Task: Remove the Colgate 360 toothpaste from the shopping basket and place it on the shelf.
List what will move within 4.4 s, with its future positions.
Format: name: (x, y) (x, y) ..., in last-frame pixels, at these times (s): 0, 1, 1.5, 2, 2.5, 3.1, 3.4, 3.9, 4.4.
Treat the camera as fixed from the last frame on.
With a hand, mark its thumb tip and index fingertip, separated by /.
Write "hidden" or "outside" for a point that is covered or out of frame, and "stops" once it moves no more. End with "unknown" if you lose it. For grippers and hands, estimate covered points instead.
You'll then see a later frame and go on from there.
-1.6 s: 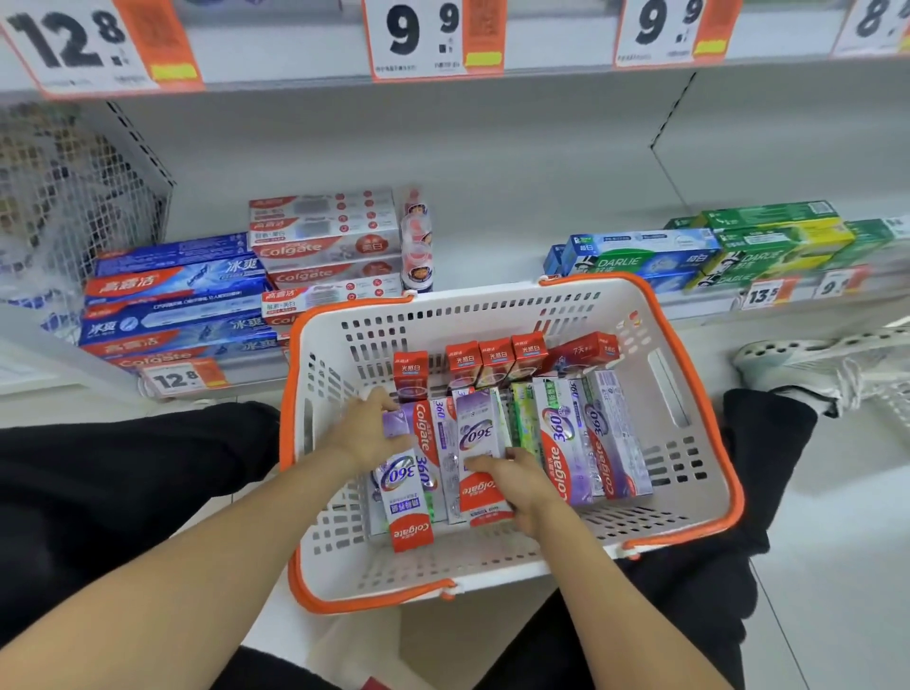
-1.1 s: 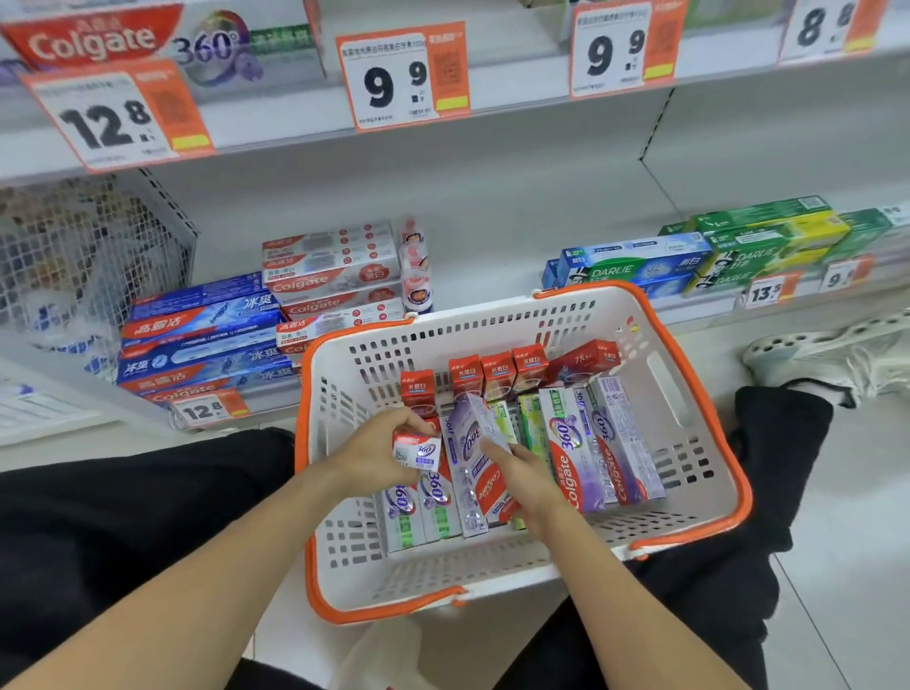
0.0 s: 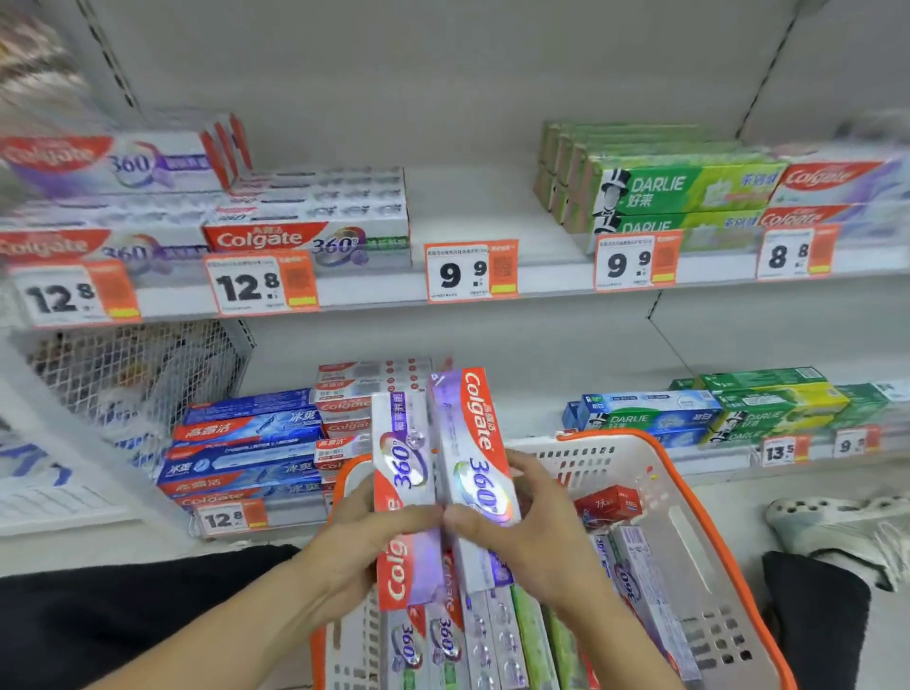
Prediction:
Colgate 360 box with purple label: (405, 498) (166, 366) (134, 369) (96, 166) (81, 190) (66, 189) (59, 190) (79, 193) (79, 193)
Colgate 360 box with purple label: (473, 469) (84, 163) (42, 137) (42, 137) (42, 137) (42, 137) (42, 137) hidden hidden
left hand: (450, 529)/(440, 479) (194, 378)/(187, 347) (176, 390)/(175, 329) (60, 193)/outside (57, 215)/(9, 177) (25, 225)/outside (40, 229)/outside (353, 442)/(358, 434) (476, 612)/(456, 575)
right hand: (447, 518)/(479, 458) (124, 148)/(132, 129) (165, 328)/(153, 219) (151, 182)/(178, 120) (152, 223)/(129, 131) (180, 230)/(134, 143) (190, 240)/(134, 134) (425, 433)/(415, 423) (566, 597)/(595, 556)

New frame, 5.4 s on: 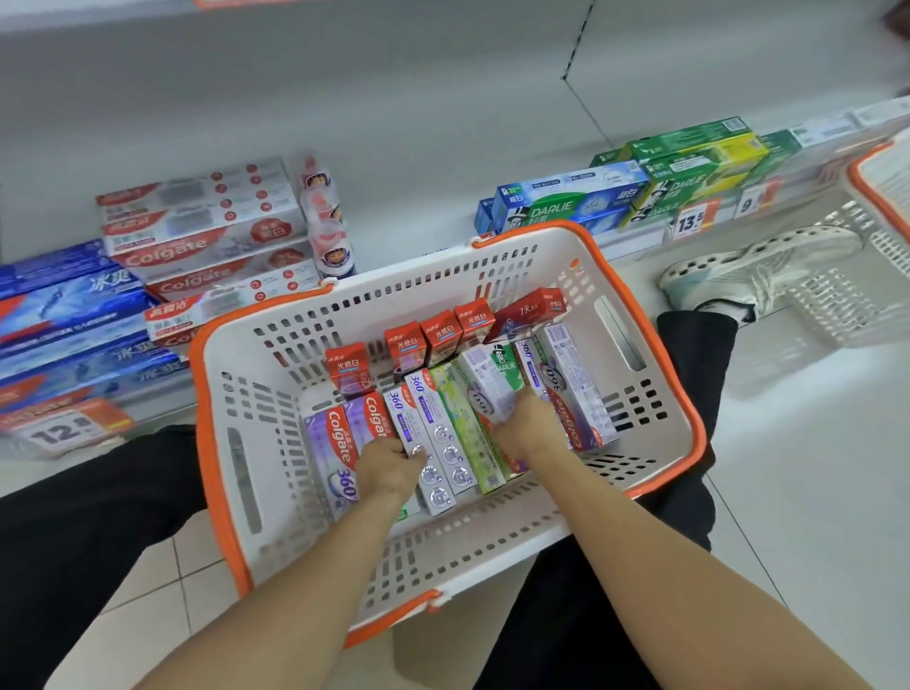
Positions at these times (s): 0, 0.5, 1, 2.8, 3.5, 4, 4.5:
Colgate 360 box with green label: (493, 391) (495, 396) (490, 424) (318, 214) outside outside outside
left hand: (426, 452)/(417, 462) (415, 445)/(398, 379) (391, 468)/(386, 425) unknown
right hand: (492, 428)/(513, 407) (498, 427)/(522, 400) (488, 440)/(495, 433) (458, 79)/outside outside outside outside

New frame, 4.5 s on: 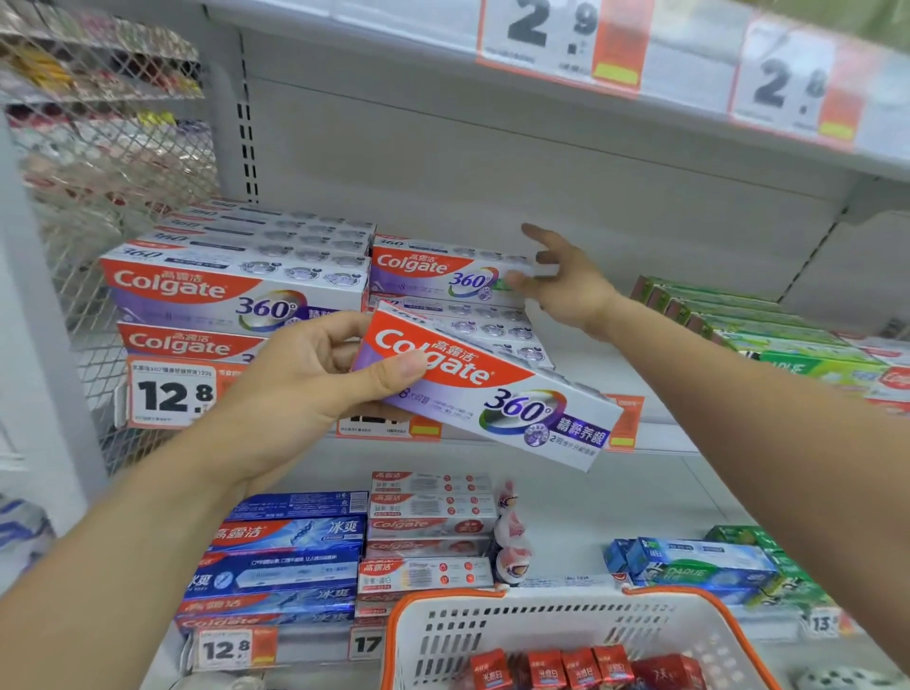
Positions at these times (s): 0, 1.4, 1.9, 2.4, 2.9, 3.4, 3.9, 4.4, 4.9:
Colgate 360 box with purple label: (486, 387) (257, 211) stops
Colgate 360 box with green label: (455, 273) (430, 297) stops
Colgate 360 box with green label: outside outside outside outside outside outside outside (521, 652) (360, 551)
Colgate 360 box with purple label: outside outside outside outside outside outside outside (597, 594) (436, 228)
left hand: (425, 372)/(416, 335) (242, 294)/(91, 246) (523, 569)/(518, 575) outside outside outside (595, 669)/(582, 664) (572, 565)/(553, 541) (407, 460)/(404, 447)
right hand: (506, 274)/(516, 234) (325, 244)/(362, 174) (555, 507)/(565, 504) outside outside outside outside (584, 659)/(589, 565) (502, 277)/(497, 215)

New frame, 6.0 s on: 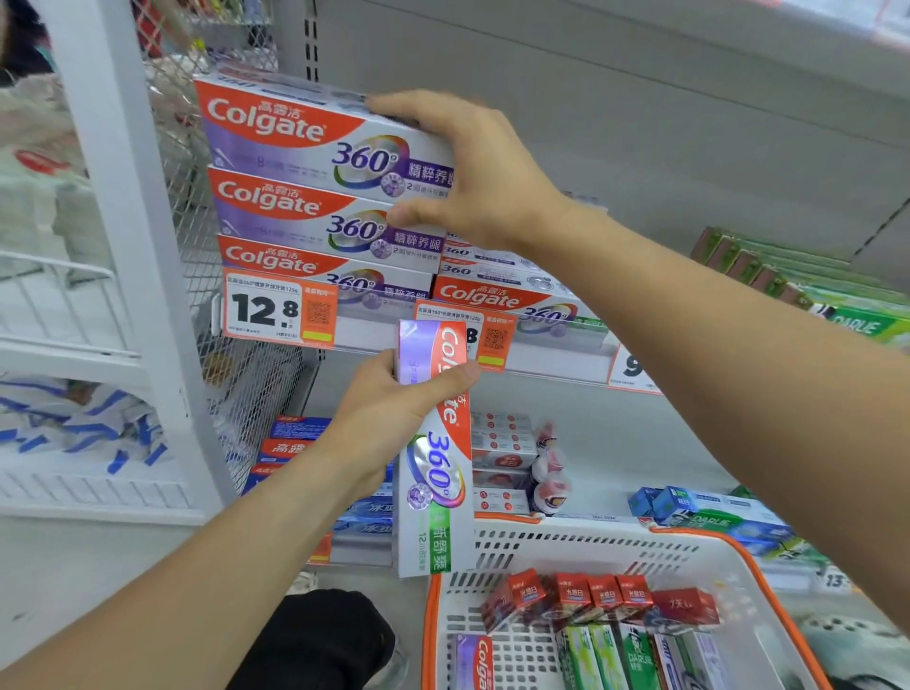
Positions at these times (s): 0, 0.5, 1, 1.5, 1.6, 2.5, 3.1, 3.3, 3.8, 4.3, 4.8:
Colgate 360 box with green label: (434, 448) (438, 457) (511, 454) (631, 225) (593, 212) (519, 224) (533, 214) stops
Colgate 360 box with purple label: (330, 142) (330, 143) (301, 141) stops
Colgate 360 box with green label: (473, 664) (473, 664) (473, 664) (473, 664) (473, 664) (473, 664) (473, 664) (473, 664) (473, 664) outside outside
Colgate 360 box with green label: (702, 660) (702, 660) (702, 660) (702, 660) (702, 660) (702, 660) (702, 660) (702, 660) (702, 660) (700, 683) outside
left hand: (478, 372)/(460, 370) (481, 385)/(468, 380) (564, 371)/(529, 372) (514, 245)/(460, 186) (470, 228)/(412, 149) (441, 245)/(386, 147) (457, 240)/(404, 183) (565, 397)/(556, 383) (536, 689)/(517, 650) outside outside
right hand: (386, 221)/(384, 109) (389, 204)/(408, 82) (557, 406)/(537, 352) (653, 269)/(646, 208) (619, 237)/(615, 174) (537, 240)/(546, 198) (590, 221)/(604, 183) (640, 404)/(637, 403) outside/(675, 661) outside/(710, 670) outside/(682, 668)

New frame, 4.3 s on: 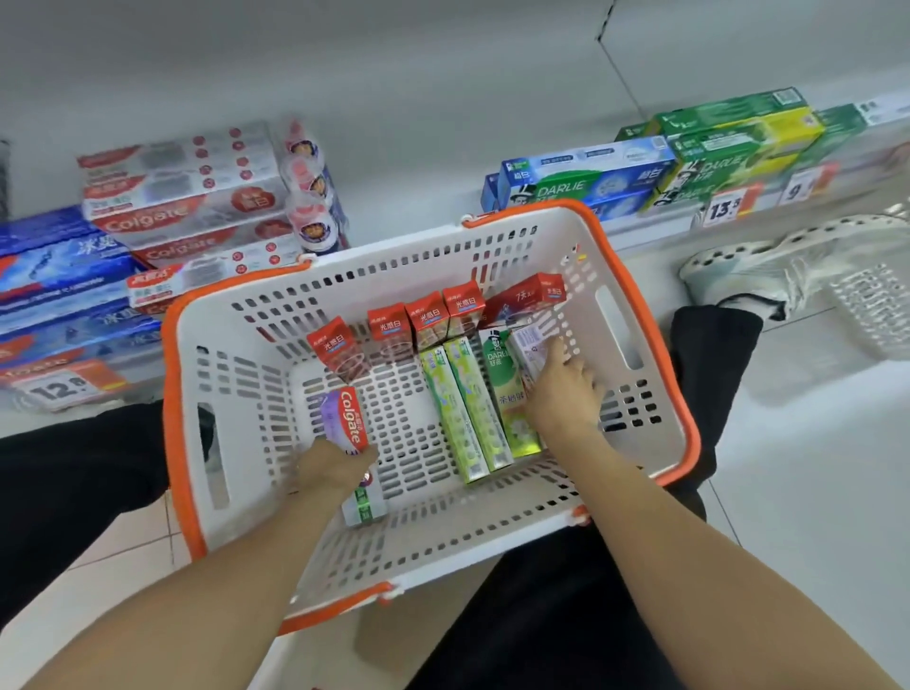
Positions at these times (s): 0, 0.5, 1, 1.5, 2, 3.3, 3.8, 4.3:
Colgate 360 box with green label: (353, 455) (367, 480) outside hidden hidden hidden hidden hidden
Colgate 360 box with green label: (537, 363) (474, 413) (346, 389) hidden hidden hidden outside outside
left hand: (377, 444)/(356, 464) (414, 441)/(403, 433) (338, 403)/(341, 347) (29, 352)/(65, 227) outside unknown
right hand: (539, 405)/(556, 347) (469, 391)/(482, 367) (389, 314)/(390, 307) (81, 3)/outside unknown

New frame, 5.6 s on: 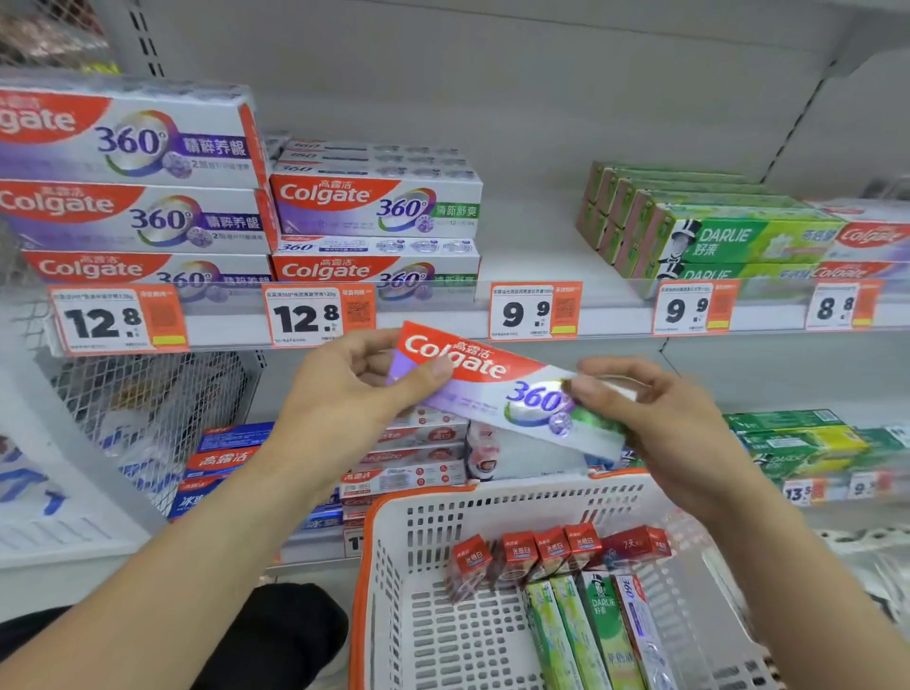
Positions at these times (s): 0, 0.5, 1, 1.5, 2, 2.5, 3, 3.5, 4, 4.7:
Colgate 360 box with green label: (509, 396) (469, 336) (396, 215) (377, 214) (375, 216) stops
Colgate 360 box with green label: (644, 630) (644, 630) (644, 630) (644, 630) (644, 630) (644, 630) (644, 630) (646, 633) (675, 637) (759, 437)
left hand: (451, 374)/(424, 344) (388, 308)/(381, 285) (288, 247)/(187, 152) (272, 198)/(177, 62) (269, 209)/(185, 95) (269, 183)/(172, 73) (580, 469)/(568, 471) (594, 632)/(580, 607) (626, 648)/(593, 576) (618, 325)/(610, 359)
right hand: (578, 391)/(572, 369) (556, 387)/(565, 318) (478, 239)/(489, 178) (432, 251)/(464, 175) (427, 246)/(461, 172) (436, 254)/(483, 171) (608, 482)/(616, 488) (641, 660)/(660, 617) (670, 637)/(695, 648) (748, 454)/(697, 384)

